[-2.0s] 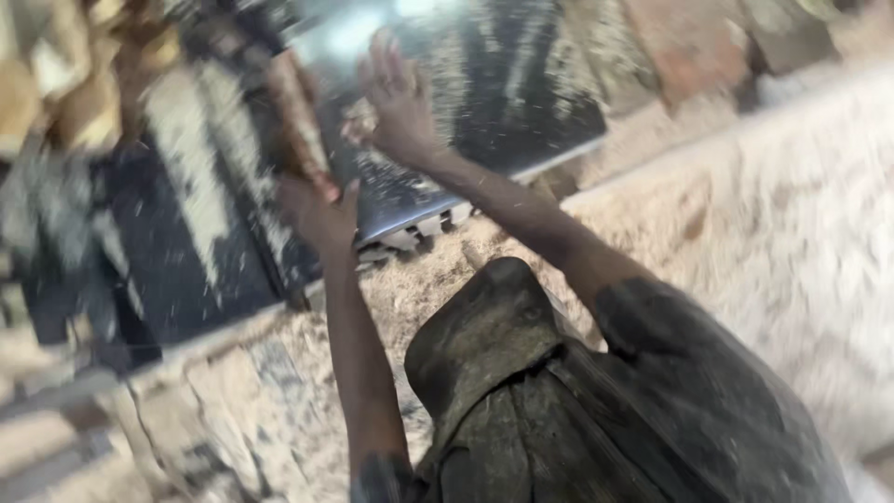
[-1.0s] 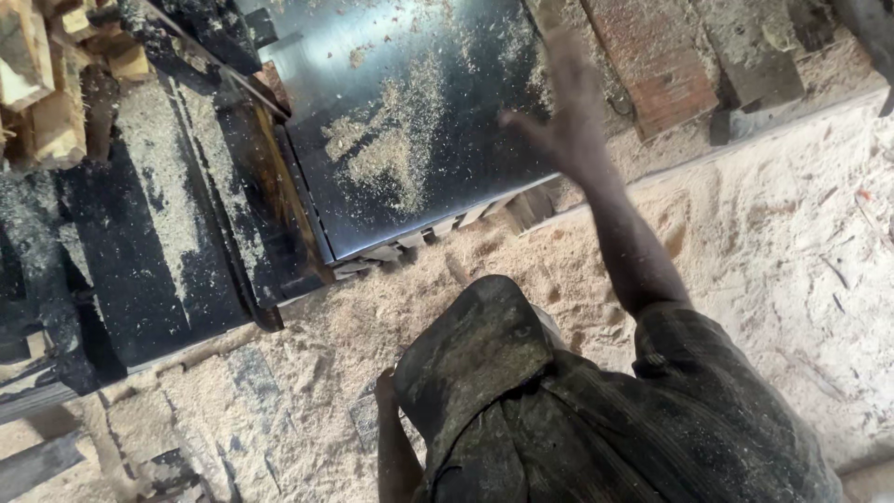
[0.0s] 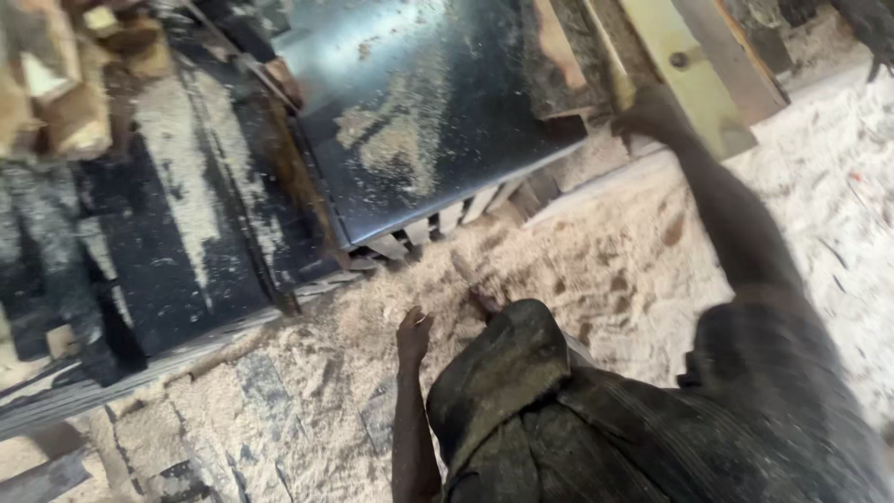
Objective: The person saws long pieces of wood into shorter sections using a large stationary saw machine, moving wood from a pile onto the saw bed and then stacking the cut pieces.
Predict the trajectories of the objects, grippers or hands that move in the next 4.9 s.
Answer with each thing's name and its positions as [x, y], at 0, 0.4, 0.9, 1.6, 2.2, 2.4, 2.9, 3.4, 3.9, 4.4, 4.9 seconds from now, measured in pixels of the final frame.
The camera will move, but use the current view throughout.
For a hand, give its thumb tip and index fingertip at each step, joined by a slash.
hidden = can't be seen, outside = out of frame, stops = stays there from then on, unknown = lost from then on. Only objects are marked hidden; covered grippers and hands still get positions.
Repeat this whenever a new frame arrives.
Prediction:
narrow bark-covered slab: [609, 53] [481, 201] [401, 315] [175, 231] [340, 313] [315, 309] [289, 227] [268, 213] [223, 144] [267, 146] hidden
pinkish slab with a wide end: [559, 53] [559, 53] [559, 53] [559, 53] [559, 53] [559, 53] [559, 53] [559, 53] [559, 53] [489, 125] [434, 304]
left hand: [432, 310]/[418, 303] [460, 340]/[461, 321] outside/[365, 464] [182, 341]/[144, 304] [438, 453]/[387, 414] [424, 412]/[384, 382] [367, 304]/[319, 285] [338, 290]/[324, 274] [261, 194]/[256, 185] [440, 281]/[391, 246] [461, 426]/[473, 412]
right hand: [619, 134]/[625, 99] [490, 311]/[498, 281] [410, 347]/[433, 299] [217, 223]/[234, 173] [365, 374]/[370, 299] [351, 348]/[351, 285] [284, 230]/[312, 186] [344, 299]/[336, 271] [315, 191]/[293, 142] [468, 163]/[513, 129] [443, 348]/[457, 301]

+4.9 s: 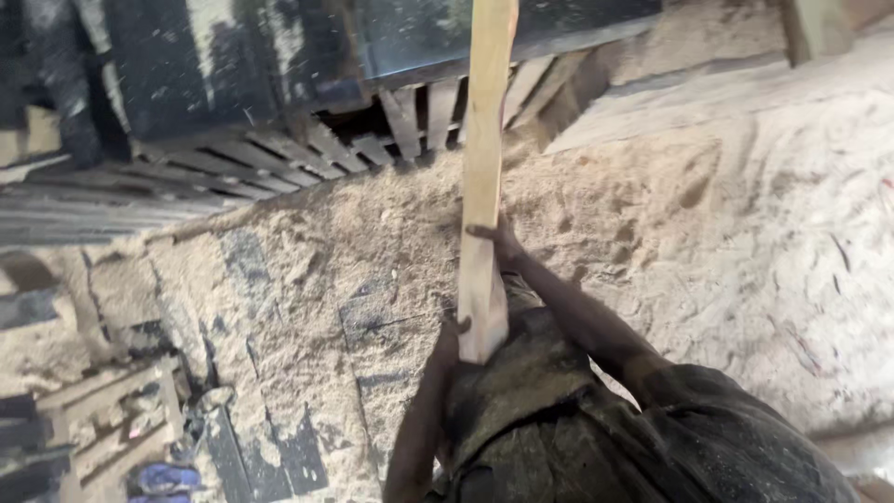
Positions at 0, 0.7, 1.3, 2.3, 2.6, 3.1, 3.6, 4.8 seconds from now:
pinkish slab with a wide end: [485, 182] [421, 212] [402, 168] [382, 14] outside outside outside hidden
rough bark offcut: hidden hidden hidden hidden hidden hidden outside [369, 50]
left hand: [472, 315]/[482, 310] [472, 370]/[454, 335] [478, 342]/[439, 301] [416, 209]/[386, 168] [381, 140]/[365, 107] [381, 82]/[353, 58] [453, 147]/[405, 105] [422, 228]/[390, 193]
right hand: [480, 230]/[500, 193] [429, 281]/[451, 210] [395, 230]/[433, 162] [421, 158]/[418, 86] [390, 87]/[393, 28] outside [512, 98]/[554, 40] [377, 167]/[399, 119]

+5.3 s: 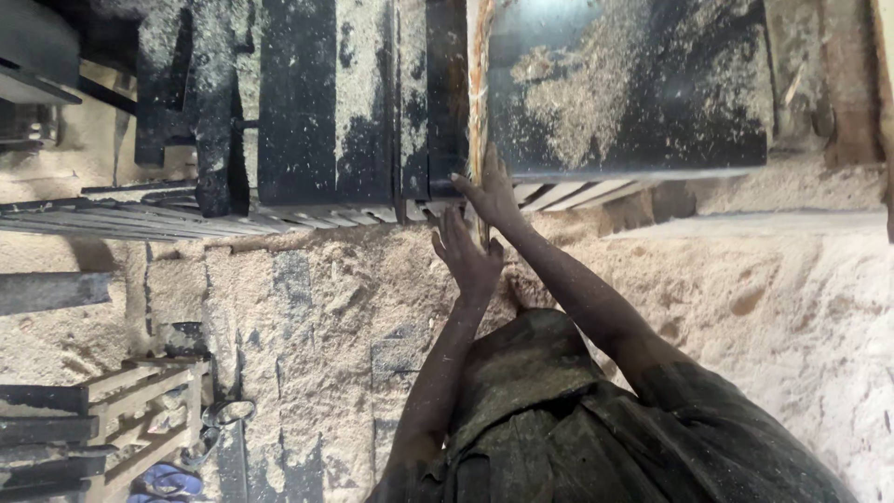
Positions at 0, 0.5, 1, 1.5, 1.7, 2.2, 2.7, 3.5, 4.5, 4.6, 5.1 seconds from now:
rough bark offcut: [479, 112] [472, 82] [485, 29] [467, 27] [475, 54] [455, 35] hidden hidden hidden hidden hidden
yellow slab with a knot: outside outside outside outside outside [617, 168] [427, 195] [366, 141] [436, 180] [442, 163] [456, 123]
left hand: [494, 240]/[455, 211] [498, 228]/[457, 203] [504, 183]/[458, 146] [471, 99]/[424, 61] [479, 114]/[430, 76] [511, 277]/[505, 252] [235, 338]/[234, 330] [306, 284]/[278, 292] [471, 328]/[431, 290] [475, 306]/[431, 268] [477, 228]/[431, 188]
right hand: [453, 182]/[497, 146] [461, 177]/[493, 148] [458, 114]/[479, 98] [740, 119]/[795, 106] [801, 211]/[893, 195] [572, 236]/[590, 224] [391, 259]/[410, 195] [356, 148]/[393, 115] [405, 205]/[452, 154] [414, 173]/[456, 132] [454, 167]/[474, 130]

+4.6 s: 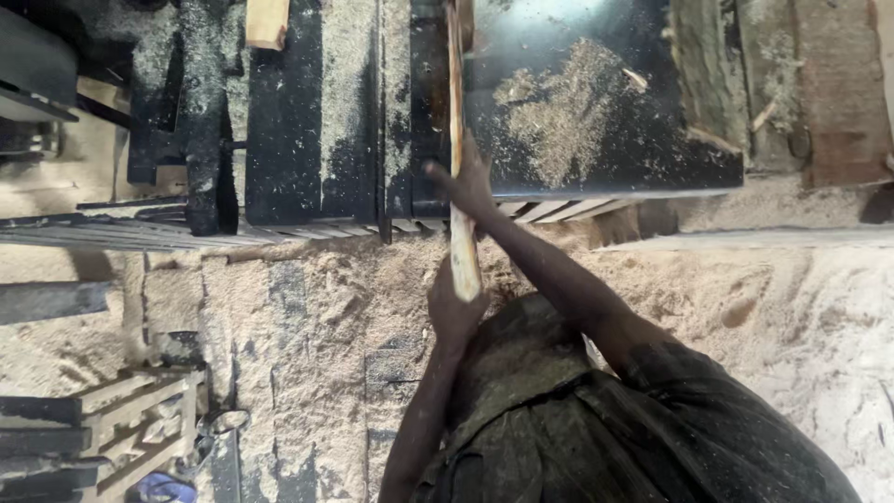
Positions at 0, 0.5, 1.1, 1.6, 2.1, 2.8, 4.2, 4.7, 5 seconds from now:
yellow slab with a knot: [458, 154] [471, 115] [492, 45] [465, 57] [466, 24] hidden hidden hidden hidden
greenish bark offcut: [710, 73] [710, 73] [710, 73] [710, 73] [710, 73] [587, 182] [451, 84] [450, 69] [431, 33]
left hand: [486, 295]/[443, 258] [488, 219]/[444, 180] [481, 139]/[467, 89] [451, 122]/[428, 103] [460, 124]/[434, 98] [540, 310]/[541, 295] [468, 171]/[423, 155] [476, 189]/[420, 161] [457, 131]/[413, 93]
right hand: [428, 165]/[469, 126] [466, 160]/[486, 124] [475, 119]/[499, 77] [598, 46]/[617, 19] [566, 172]/[565, 139] [530, 306]/[572, 256] [431, 112]/[465, 98] [435, 147]/[458, 133] [409, 84]/[434, 73]

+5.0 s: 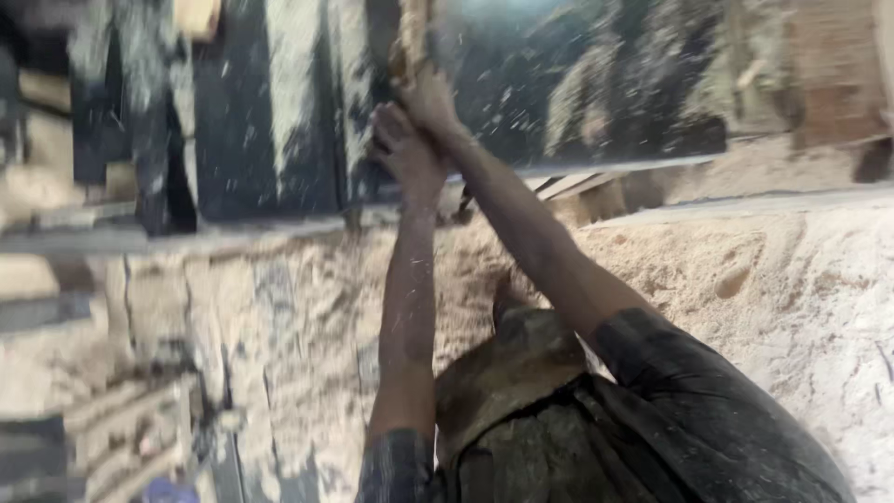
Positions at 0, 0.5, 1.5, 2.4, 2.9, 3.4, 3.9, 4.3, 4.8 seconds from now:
greenish bark offcut: [412, 39] [458, 84] hidden hidden hidden hidden hidden hidden hidden
long tan slab: hidden outside [440, 185] [399, 178] [473, 193] [461, 152] [462, 133] [466, 108] [447, 33]
left hand: [447, 133]/[398, 98] [491, 244]/[449, 205] [275, 331]/[282, 313] [376, 357]/[350, 346] [516, 379]/[504, 343] [490, 324]/[481, 292] [488, 279]/[441, 244] [484, 259]/[456, 226] [472, 129]/[428, 69]
right hand: [393, 86]/[418, 71] [878, 177]/outside [411, 264]/[428, 197] [367, 212]/[416, 158] [450, 247]/[489, 195] [436, 188]/[479, 141] [452, 175]/[478, 139] [467, 229]/[484, 190] [467, 75]/[476, 33]

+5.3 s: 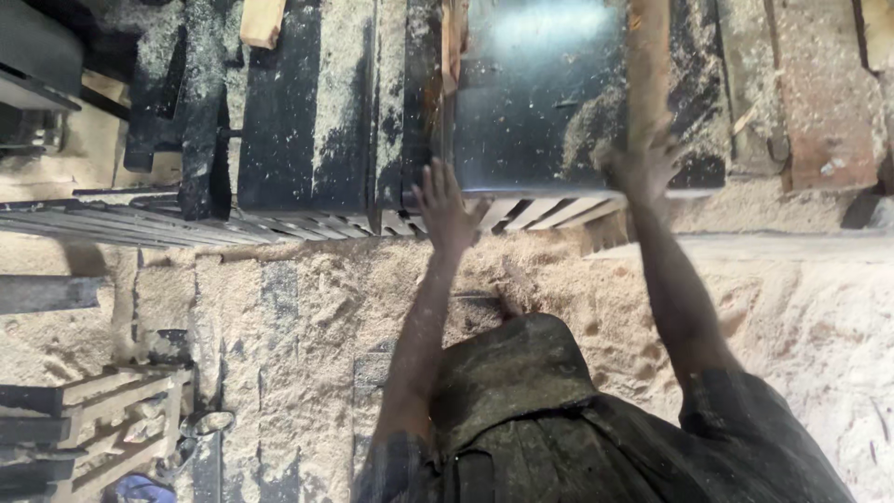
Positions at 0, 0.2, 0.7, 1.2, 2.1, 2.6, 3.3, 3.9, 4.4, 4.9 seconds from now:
thin brown offcut: [647, 84] [587, 142] [456, 209] [454, 165] [440, 125] [460, 73] outside hidden hidden hidden
short pale yellow wood piece: hidden hidden hidden hidden hidden hidden [816, 55] [532, 243] [461, 173] [454, 124]
left hand: [491, 201]/[445, 162] [541, 290]/[514, 253] [480, 365]/[480, 347] [477, 320]/[477, 308] [479, 241]/[426, 218] [478, 136]/[432, 94] [501, 194]/[456, 164] [502, 378]/[507, 349] [460, 290]/[459, 271] [454, 219]/[423, 206]
right hand: [605, 154]/[662, 121] [555, 251]/[601, 200] [432, 314]/[478, 255] [440, 260]/[476, 214] [435, 193]/[453, 173] [520, 115]/[527, 92] [795, 88]/[830, 65] [507, 314]/[532, 261] [426, 205]/[475, 146] [433, 133]/[471, 98]

